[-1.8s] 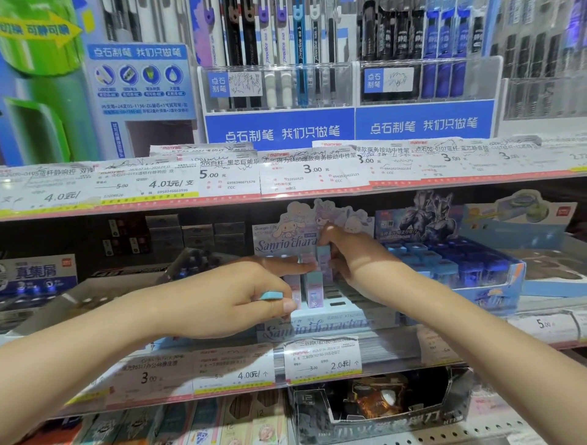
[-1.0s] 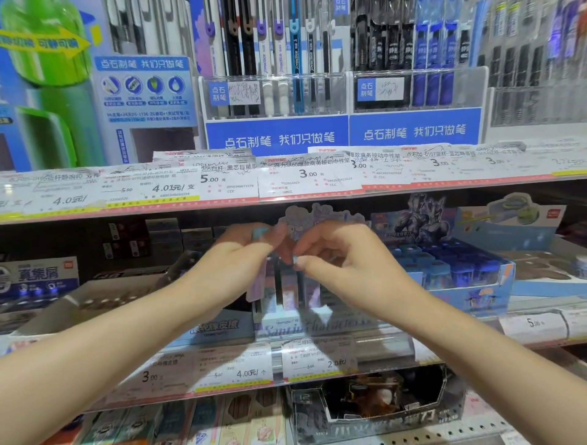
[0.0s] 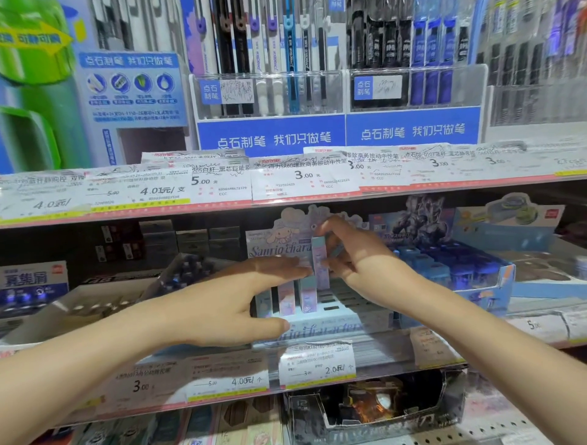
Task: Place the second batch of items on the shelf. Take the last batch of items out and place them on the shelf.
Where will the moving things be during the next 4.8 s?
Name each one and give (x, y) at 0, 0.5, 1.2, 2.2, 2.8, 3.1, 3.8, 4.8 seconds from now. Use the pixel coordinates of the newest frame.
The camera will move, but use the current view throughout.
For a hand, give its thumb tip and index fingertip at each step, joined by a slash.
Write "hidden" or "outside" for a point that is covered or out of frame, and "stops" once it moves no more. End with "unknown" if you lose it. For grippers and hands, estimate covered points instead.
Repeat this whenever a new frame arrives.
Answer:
small teal and lilac eraser: (320, 262) (323, 265) (323, 266) (322, 271) (322, 275) (324, 276) (385, 297) hidden
left hand: (294, 325)/(321, 266) (290, 327)/(320, 266) (291, 326)/(319, 268) (288, 324)/(318, 268) (289, 323)/(316, 274) (296, 297)/(304, 265) (412, 351)/(386, 353) outside
right hand: (326, 255)/(310, 232) (332, 257)/(319, 237) (328, 259)/(317, 241) (335, 253)/(309, 245) (341, 260)/(312, 256) (345, 259)/(310, 253) (429, 345)/(409, 328) outside

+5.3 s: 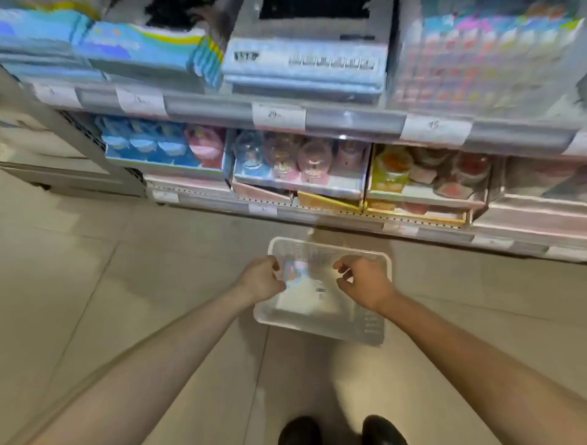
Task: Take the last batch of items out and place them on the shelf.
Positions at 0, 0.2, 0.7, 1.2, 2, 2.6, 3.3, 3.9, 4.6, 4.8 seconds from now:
small pink and blue eraser: (301, 269) (301, 269) (301, 269) (313, 272) (325, 254) hidden hidden hidden hidden hidden
small lavender and pink eraser: hidden hidden hidden (316, 277) (328, 253) outside hidden hidden hidden hidden
small teal and purple eraser: (290, 273) (290, 273) (294, 265) (302, 269) (306, 258) (231, 8) hidden hidden hidden hidden
left hand: (282, 283)/(278, 272) (292, 291)/(289, 287) (299, 276)/(295, 276) (304, 281)/(296, 271) (307, 258)/(305, 258) (254, 45)/outside unknown
right hand: (341, 279)/(334, 271) (331, 279)/(325, 270) (316, 281)/(300, 267) (322, 282)/(319, 266) (332, 262)/(327, 255) outside unknown

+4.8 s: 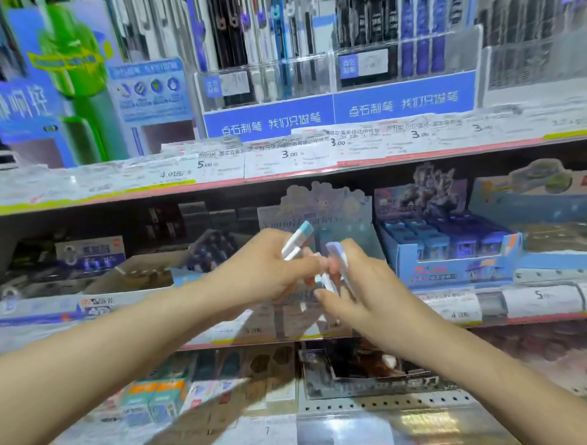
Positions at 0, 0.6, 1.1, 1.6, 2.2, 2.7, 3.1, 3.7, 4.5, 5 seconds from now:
small pink and blue eraser: (327, 280) (329, 274) (327, 239) (326, 240) (325, 254) (322, 242) hidden hidden hidden hidden
small lavender and pink eraser: (340, 263) (345, 232) (336, 210) (336, 215) (334, 228) (348, 240) (332, 272) (331, 237) (323, 246) (327, 251)
small teal and purple eraser: (297, 240) (283, 225) (292, 263) (290, 258) (290, 259) (283, 230) (284, 221) (290, 250) (284, 251) (283, 251)
left hand: (334, 263)/(312, 281) (318, 244)/(316, 257) (268, 261)/(315, 234) (271, 262)/(320, 237) (271, 261)/(321, 238) (310, 242)/(309, 244) (322, 232)/(313, 256) (269, 259)/(282, 264) (270, 259)/(310, 253) (273, 258)/(312, 249)
right hand: (310, 286)/(325, 269) (320, 253)/(326, 242) (331, 223)/(319, 205) (327, 227)/(319, 216) (315, 237)/(321, 241) (343, 225)/(331, 242) (314, 243)/(314, 266) (330, 240)/(331, 212) (319, 249)/(320, 224) (331, 251)/(324, 238)

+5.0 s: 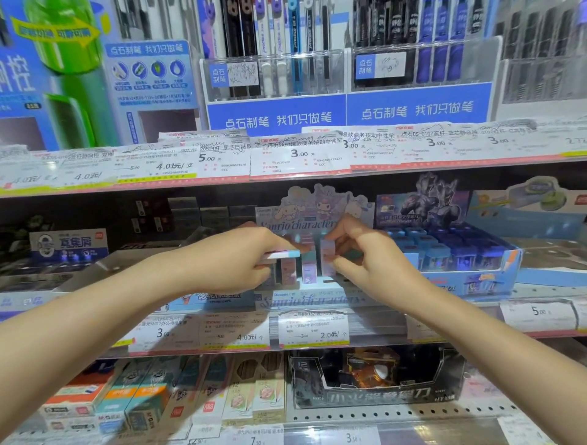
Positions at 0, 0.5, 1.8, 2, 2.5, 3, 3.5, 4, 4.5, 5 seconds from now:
small teal and purple eraser: (283, 254) (283, 253) (324, 261) (337, 247) (334, 256) (333, 256) (331, 261) stops
small pink and blue eraser: hidden hidden hidden (286, 265) hidden hidden hidden hidden (282, 300) (310, 264)
left hand: (271, 261)/(313, 254) (269, 258)/(304, 259) (326, 272)/(330, 288) (330, 268)/(327, 271) (275, 266)/(320, 238) (276, 262)/(323, 240) (273, 259)/(324, 238) (290, 262)/(307, 236) (303, 266)/(329, 254) (300, 266)/(302, 265)
right hand: (332, 256)/(326, 244) (353, 247)/(329, 242) (330, 249)/(326, 222) (340, 233)/(336, 213) (333, 240)/(327, 228) (335, 243)/(328, 230) (330, 257)/(319, 246) (349, 242)/(317, 241) (292, 280)/(292, 270) (329, 266)/(330, 254)

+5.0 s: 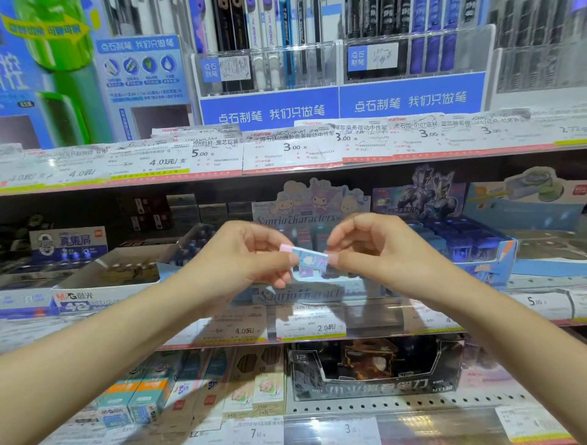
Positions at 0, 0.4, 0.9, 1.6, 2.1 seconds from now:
small pink and blue eraser: (305, 258) (344, 233) (346, 246) (347, 251) (346, 256)
left hand: (296, 260)/(297, 258) (300, 236)/(313, 223) (284, 289)/(330, 235) (282, 284)/(327, 242) (284, 284)/(333, 242)
right hand: (324, 259)/(325, 247) (335, 229)/(314, 204) (340, 243)/(345, 222) (371, 240)/(341, 237) (372, 242)/(341, 244)

